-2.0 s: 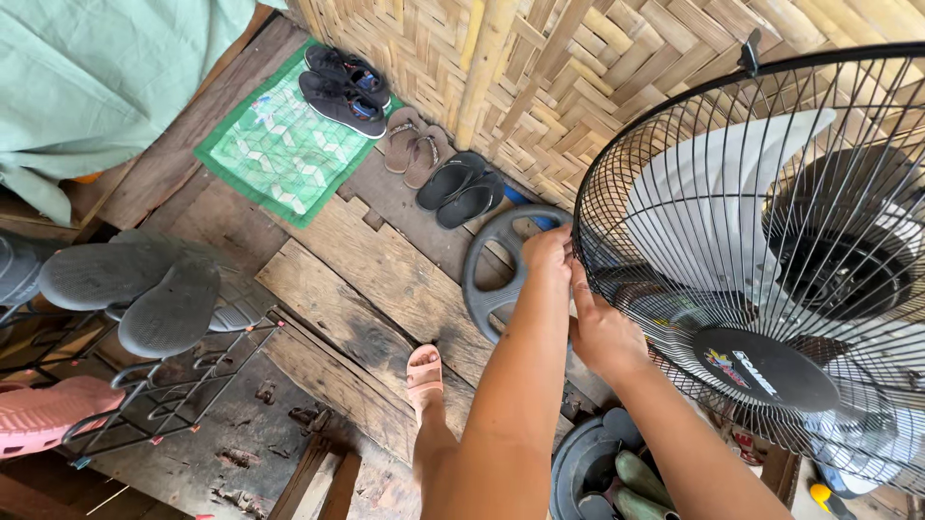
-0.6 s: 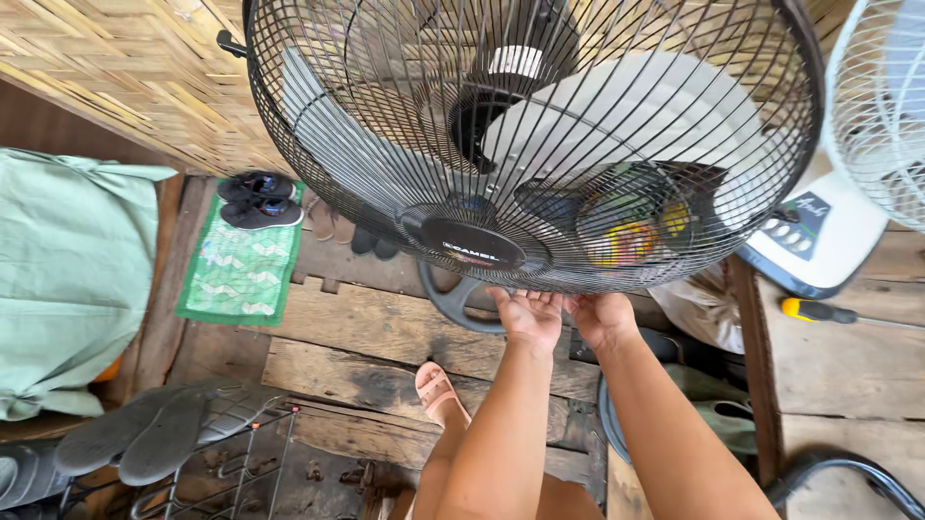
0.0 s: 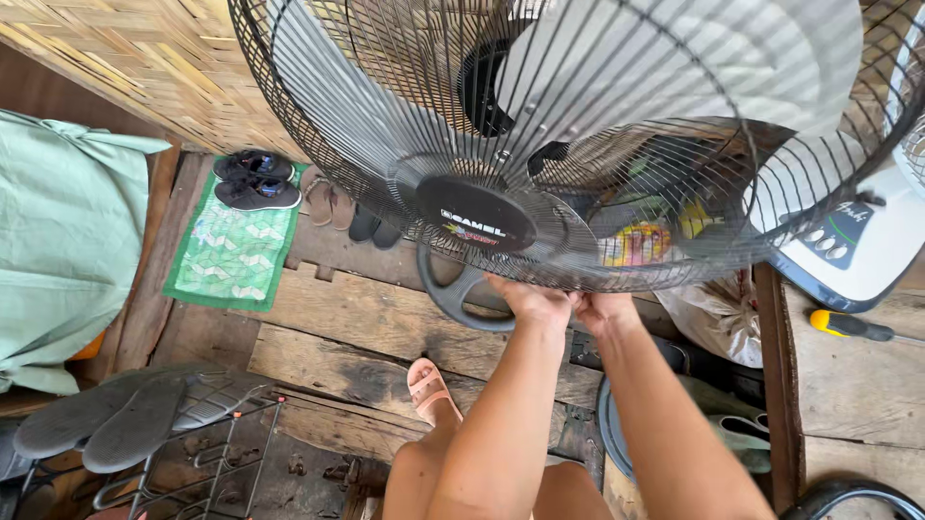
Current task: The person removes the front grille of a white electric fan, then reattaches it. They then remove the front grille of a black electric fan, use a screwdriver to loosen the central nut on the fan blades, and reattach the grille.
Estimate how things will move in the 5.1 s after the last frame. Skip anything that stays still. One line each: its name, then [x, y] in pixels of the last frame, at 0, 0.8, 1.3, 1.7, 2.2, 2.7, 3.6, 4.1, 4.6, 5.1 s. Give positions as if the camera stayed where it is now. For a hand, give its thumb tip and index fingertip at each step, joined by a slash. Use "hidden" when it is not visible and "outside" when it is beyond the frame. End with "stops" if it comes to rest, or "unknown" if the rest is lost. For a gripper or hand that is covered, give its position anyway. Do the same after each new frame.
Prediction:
black wire front fan grille: [484, 202] [484, 202] [484, 202] [487, 200] [493, 223] [500, 229] [501, 225] [506, 215] [514, 228] [495, 256]
left hand: [483, 267]/[524, 236] [377, 230]/[422, 215] [336, 95]/[255, 26] outside [291, 46]/outside outside [177, 23]/[215, 44] outside/[197, 23] outside/[187, 17] [131, 42]/[185, 72]
right hand: [585, 258]/[576, 259] [726, 276]/[715, 247] [878, 219]/[917, 152] [714, 3]/outside [671, 174]/outside [922, 241]/[858, 268] outside/[899, 208] outside outside/[903, 227] [914, 259]/[848, 254]

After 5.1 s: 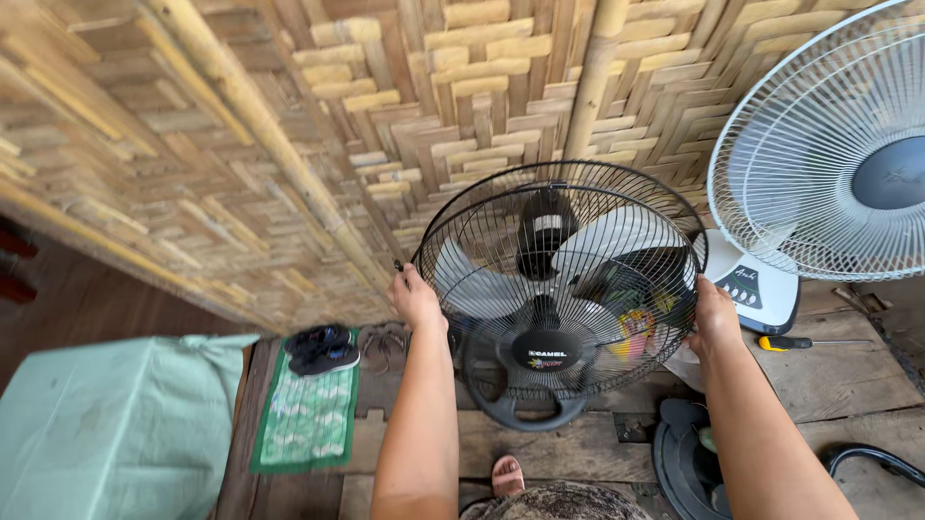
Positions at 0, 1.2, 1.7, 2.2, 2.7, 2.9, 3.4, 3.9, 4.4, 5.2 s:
black wire front fan grille: [549, 329] [445, 409] [376, 475] outside outside outside outside outside outside outside
left hand: [408, 267]/[409, 273] outside outside outside outside outside outside outside outside outside
right hand: [704, 276]/[693, 280] [519, 287]/[514, 304] [437, 345]/[433, 360] [307, 392]/[308, 402] outside outside outside outside outside outside

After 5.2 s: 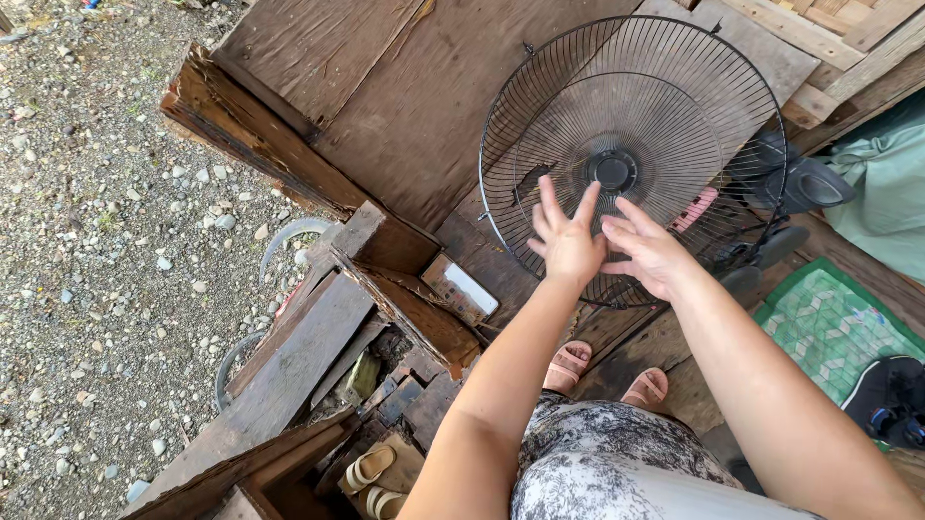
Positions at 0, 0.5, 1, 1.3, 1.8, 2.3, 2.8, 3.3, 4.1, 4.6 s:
left hand: [606, 238]/[599, 183] [761, 297]/[793, 253] outside outside outside outside outside outside outside outside
right hand: [612, 222]/[622, 200] [767, 286]/[762, 261] outside outside outside outside outside outside outside outside

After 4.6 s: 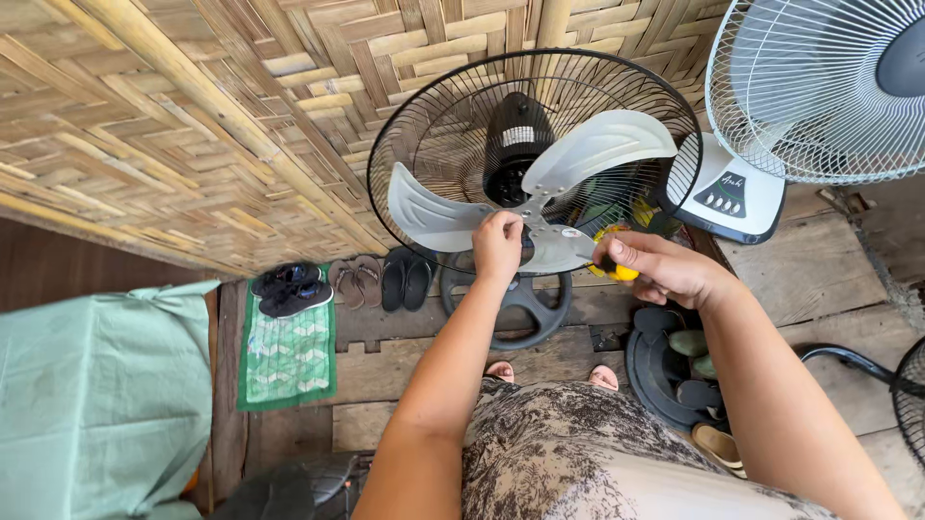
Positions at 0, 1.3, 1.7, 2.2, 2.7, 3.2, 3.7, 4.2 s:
yellow and black screwdriver: [608, 266] [615, 192] [640, 160] [670, 139] [694, 96] [668, 108] [601, 145] [591, 147]
silver three-blade fan propeller: [532, 214] [521, 218] [509, 225] [507, 229] [523, 216] [522, 205] [525, 215] [527, 216]
left hand: [518, 222]/[517, 220] [508, 218]/[514, 214] [494, 221]/[501, 219] [483, 230]/[495, 228] [527, 223]/[522, 210] [523, 225]/[517, 212] [521, 228]/[515, 203] [523, 228]/[526, 213]
right hand: [612, 243]/[602, 265] [613, 189]/[608, 179] [671, 137]/[642, 145] [719, 117]/[675, 115] [782, 76]/[721, 85] [720, 86]/[680, 90] [590, 146]/[596, 131] [580, 147]/[584, 132]

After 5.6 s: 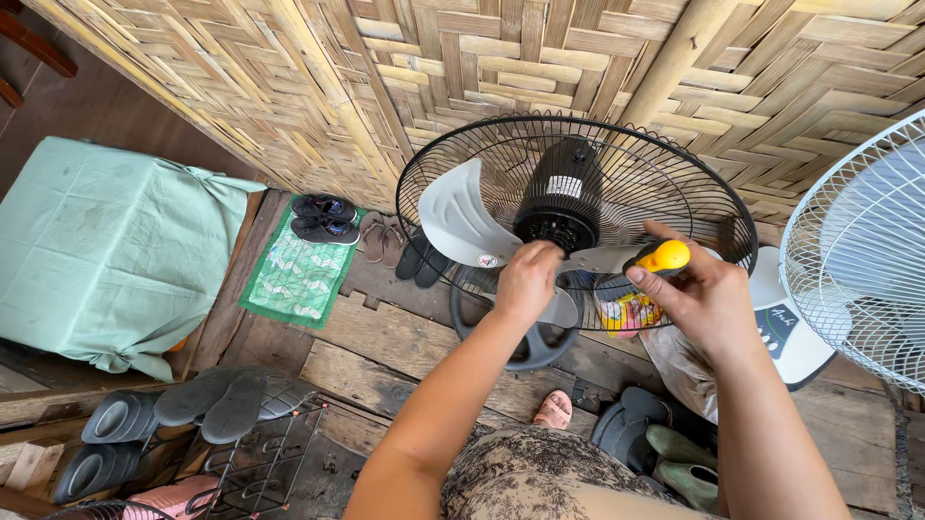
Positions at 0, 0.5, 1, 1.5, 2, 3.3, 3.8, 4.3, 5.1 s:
yellow and black screwdriver: [647, 260] [640, 269] [671, 244] [644, 205] [639, 205] [643, 207] [646, 209] [625, 200] [616, 196]
left hand: [558, 262]/[557, 251] [537, 280]/[548, 259] [527, 279]/[521, 271] [545, 266]/[549, 255] [542, 270]/[550, 264] [546, 273]/[552, 265] [545, 274]/[551, 266] [543, 272]/[549, 264] [536, 264]/[548, 263]
right hand: [631, 278]/[651, 230] [624, 278]/[643, 263] [678, 244]/[684, 232] [652, 184]/[666, 194] [631, 189]/[650, 199] [639, 192]/[667, 195] [638, 199]/[668, 200] [619, 194]/[636, 195] [593, 205]/[608, 175]

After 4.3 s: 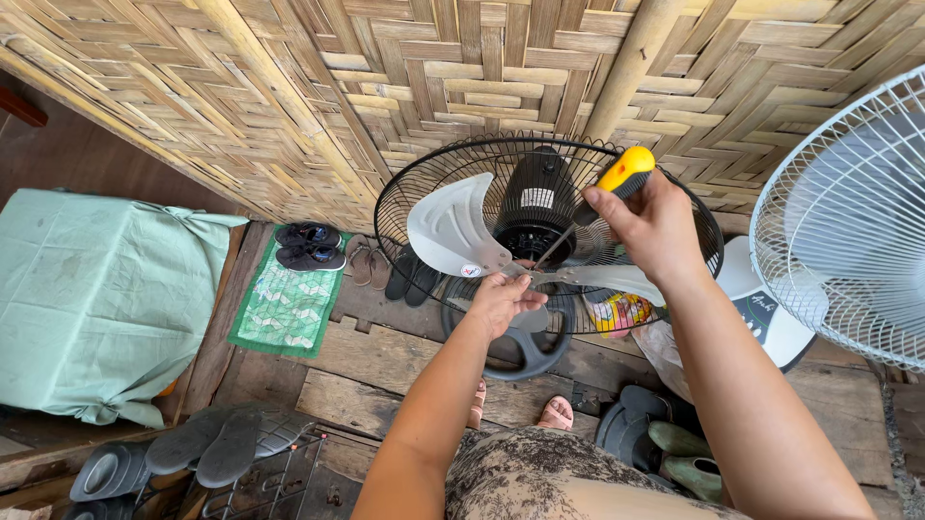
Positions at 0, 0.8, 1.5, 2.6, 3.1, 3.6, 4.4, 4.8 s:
yellow and black screwdriver: [597, 201] [587, 197] [579, 216] [566, 196] [560, 191] [565, 194] [572, 197] [562, 193]
left hand: [528, 276]/[532, 268] [520, 269]/[532, 267] [520, 270]/[532, 273] [514, 265]/[524, 266] stops
right hand: [590, 195]/[606, 195] [567, 208]/[578, 178] [559, 190]/[578, 197] [550, 195]/[567, 176] [549, 190]/[569, 175] [540, 193]/[565, 178] [550, 196]/[581, 189] [545, 203]/[575, 172]

